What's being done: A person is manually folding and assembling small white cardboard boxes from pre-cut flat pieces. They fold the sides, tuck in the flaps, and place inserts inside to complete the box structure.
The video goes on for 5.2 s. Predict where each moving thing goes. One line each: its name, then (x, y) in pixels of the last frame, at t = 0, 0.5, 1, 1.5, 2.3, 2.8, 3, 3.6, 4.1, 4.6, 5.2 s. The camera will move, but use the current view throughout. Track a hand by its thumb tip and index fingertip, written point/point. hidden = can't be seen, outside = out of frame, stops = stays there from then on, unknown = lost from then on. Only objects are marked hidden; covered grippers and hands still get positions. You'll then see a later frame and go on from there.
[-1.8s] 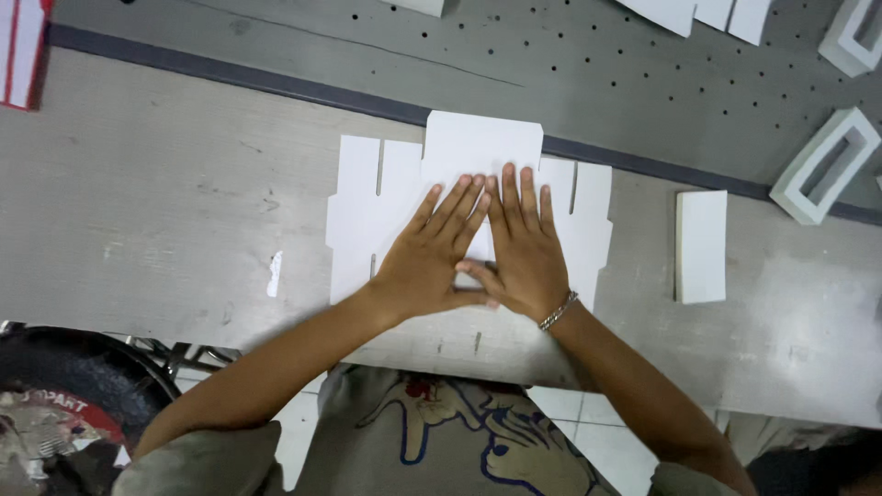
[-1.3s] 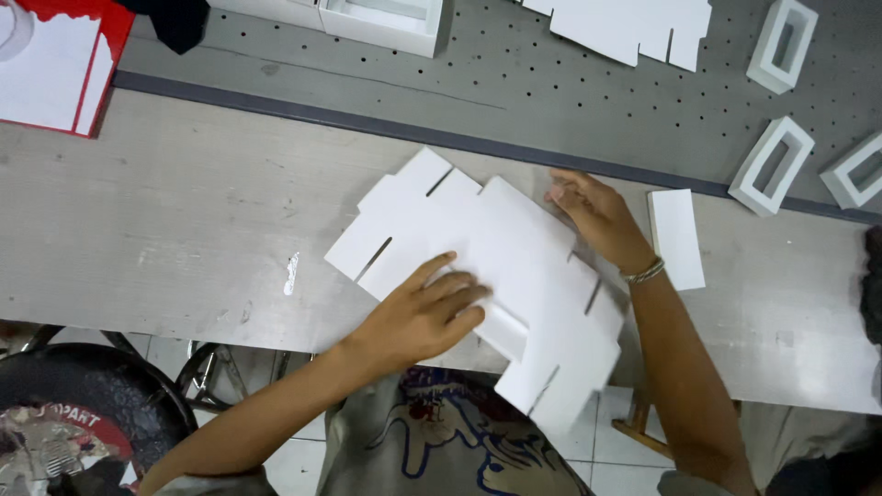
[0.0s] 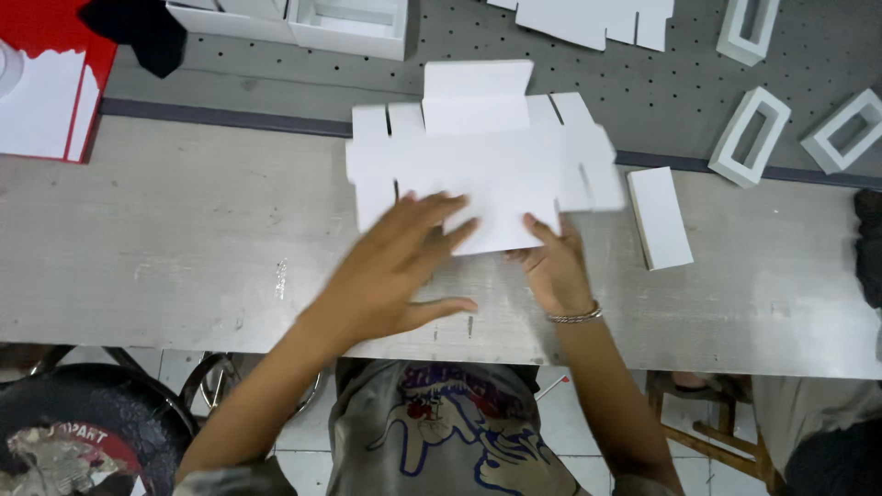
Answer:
white die-cut cardboard box blank: (482, 168) (457, 197) (477, 225) (475, 215) (477, 216) (470, 230) (471, 225) (470, 219) (465, 215) stops
left hand: (483, 311)/(481, 226) (411, 256)/(454, 231) (415, 261)/(438, 248) (445, 239)/(461, 221) (460, 257)/(431, 186) (425, 300)/(443, 285) (420, 294)/(442, 282) (435, 278)/(458, 252) (467, 351)/(463, 257) (444, 274)/(451, 248) (438, 235)/(448, 217)
right hand: (526, 213)/(528, 201) (503, 339)/(507, 316) (532, 280)/(509, 257) (503, 241)/(511, 236) (495, 256)/(540, 205) (511, 313)/(491, 289) (513, 300)/(493, 287) (493, 272)/(492, 262) (452, 323)/(463, 265) (482, 282)/(478, 248) (487, 235)/(483, 210)

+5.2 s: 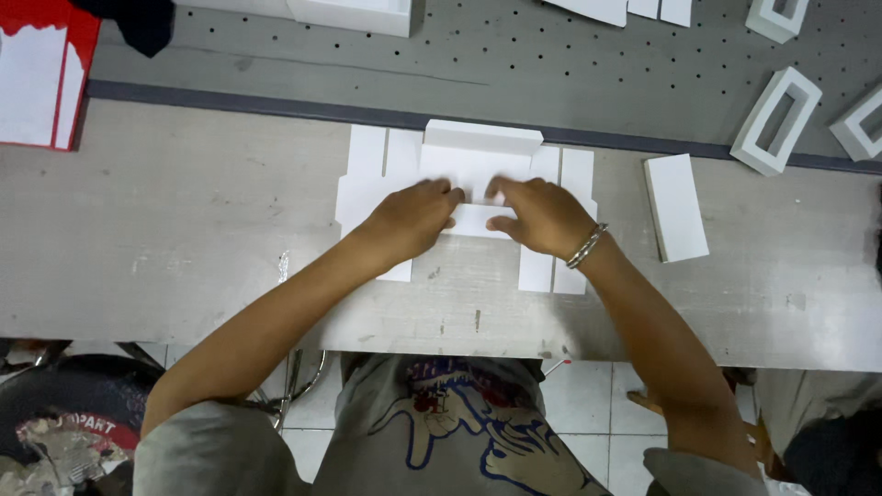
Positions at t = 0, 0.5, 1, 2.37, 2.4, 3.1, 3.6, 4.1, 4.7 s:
white die-cut cardboard box blank: (471, 201) (470, 193) (468, 194) (492, 227) (491, 228) (497, 207) (493, 201) (489, 197) (503, 178)
left hand: (445, 225)/(455, 206) (478, 246)/(472, 180) (481, 244)/(473, 180) (456, 373)/(471, 295) (458, 366)/(469, 298) (450, 277)/(461, 242) (457, 264)/(482, 254) (486, 361)/(495, 254) (450, 275)/(466, 270)
right hand: (496, 226)/(492, 199) (462, 260)/(489, 179) (454, 280)/(472, 173) (491, 359)/(477, 306) (492, 361)/(477, 308) (540, 270)/(542, 240) (519, 261)/(510, 250) (486, 310)/(493, 254) (522, 293)/(516, 267)

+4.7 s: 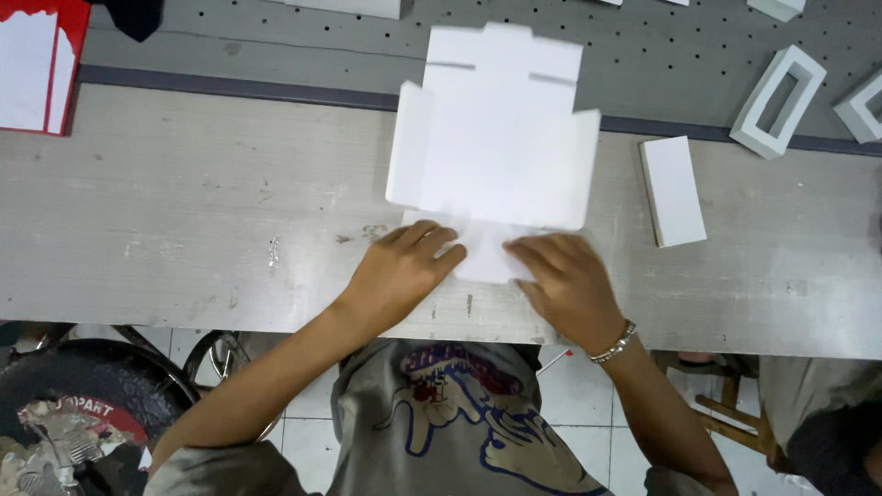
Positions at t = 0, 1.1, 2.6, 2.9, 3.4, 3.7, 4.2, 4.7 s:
white die-cut cardboard box blank: (493, 158) (502, 138) (491, 112) (489, 114) (491, 111) (487, 121) (487, 176) (483, 191)
left hand: (439, 257)/(455, 252) (452, 238)/(471, 227) (468, 190)/(489, 155) (487, 195)/(495, 143) (502, 246)/(497, 137) (453, 200)/(472, 188) (411, 246)/(414, 219) (396, 241)/(403, 227)
right hand: (513, 276)/(507, 250) (504, 225)/(509, 201) (501, 182)/(506, 123) (499, 176)/(501, 110) (461, 211)/(496, 121) (494, 225)/(501, 158) (439, 263)/(418, 225) (428, 282)/(423, 221)

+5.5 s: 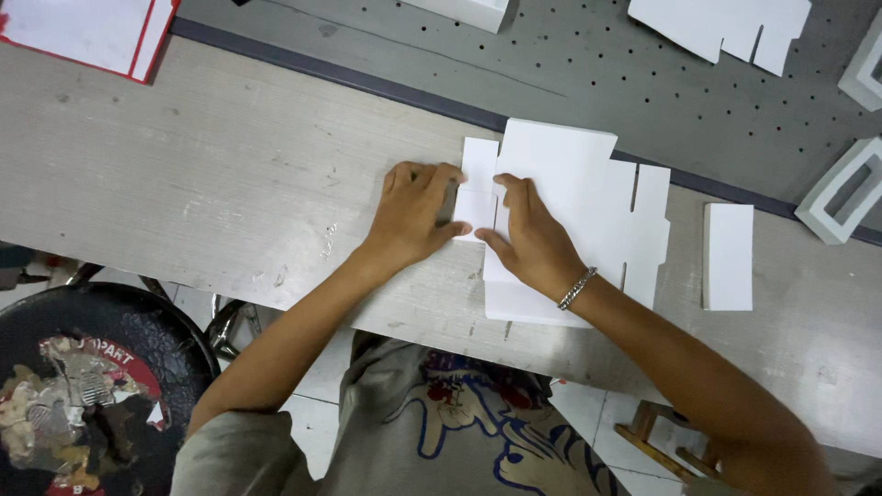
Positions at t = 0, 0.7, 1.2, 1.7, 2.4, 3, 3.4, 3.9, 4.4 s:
white die-cut cardboard box blank: (558, 223) (551, 218) (542, 243) (508, 163) (479, 211) (477, 209) (475, 208) (480, 201) (483, 219)
left hand: (460, 231)/(461, 181) (480, 284)/(469, 228) (449, 210)/(446, 181) (411, 259)/(376, 244) (538, 408)/(549, 387) (521, 244)/(526, 238) (512, 253)/(532, 244) (532, 329)/(546, 246) (455, 147)/(451, 109)
right hand: (483, 234)/(498, 183) (477, 270)/(484, 206) (496, 299)/(474, 300) (487, 443)/(483, 417) (558, 285)/(542, 263) (554, 252)/(568, 224) (552, 256)/(553, 240) (519, 295)/(545, 237) (578, 248)/(686, 205)

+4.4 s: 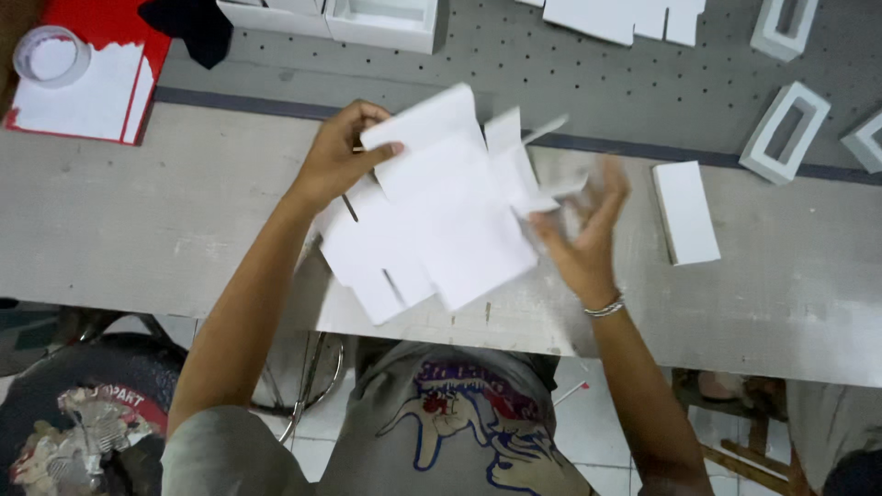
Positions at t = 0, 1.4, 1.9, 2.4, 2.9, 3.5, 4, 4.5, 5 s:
white die-cut cardboard box blank: (438, 207) (471, 197) (471, 199) (468, 202) (468, 173) (480, 174) (486, 172) (472, 164) (473, 163)
left hand: (402, 149)/(394, 117) (420, 272)/(436, 229) (455, 232)/(462, 225) (470, 350)/(466, 243) (431, 230)/(440, 219) (441, 254)/(448, 241) (444, 246)/(462, 239) (469, 291)/(466, 242) (458, 246)/(459, 227)
right hand: (526, 217)/(612, 160) (511, 272)/(493, 248) (496, 224)/(501, 202) (453, 314)/(464, 249) (504, 239)/(504, 231) (503, 263)/(503, 264) (498, 239)/(525, 229) (465, 287)/(465, 235) (486, 241)/(481, 228)

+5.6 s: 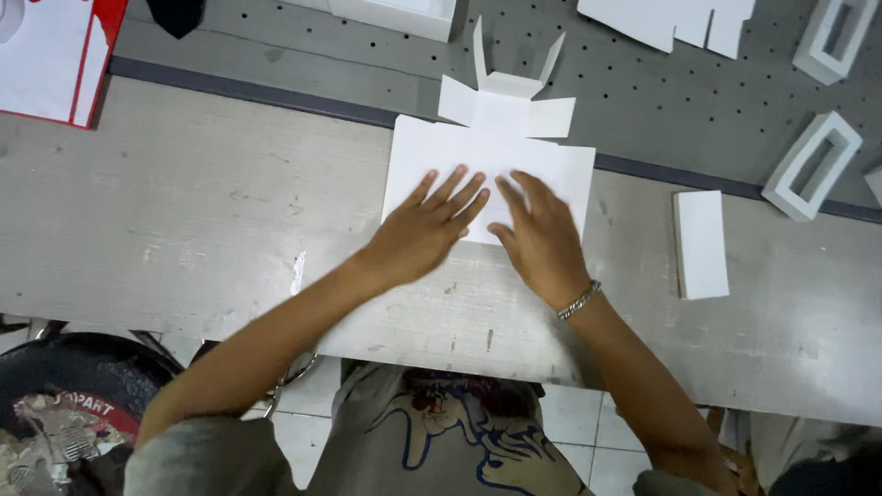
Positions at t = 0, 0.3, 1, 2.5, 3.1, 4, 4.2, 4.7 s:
white die-cut cardboard box blank: (491, 174) (489, 169) (538, 193) (538, 186) (535, 185) (509, 144) (481, 153) (505, 192)
left hand: (465, 230)/(488, 197) (489, 287)/(487, 185) (470, 200)/(471, 206) (449, 199)/(443, 157) (462, 222)/(444, 138) (462, 230)/(457, 206) (456, 236)/(439, 216) (509, 401)/(528, 341)
right hand: (492, 225)/(498, 179) (470, 292)/(485, 189) (507, 275)/(488, 242) (468, 202)/(495, 162) (459, 228)/(466, 200) (464, 241)/(459, 216) (490, 237)/(473, 223) (579, 271)/(544, 253)

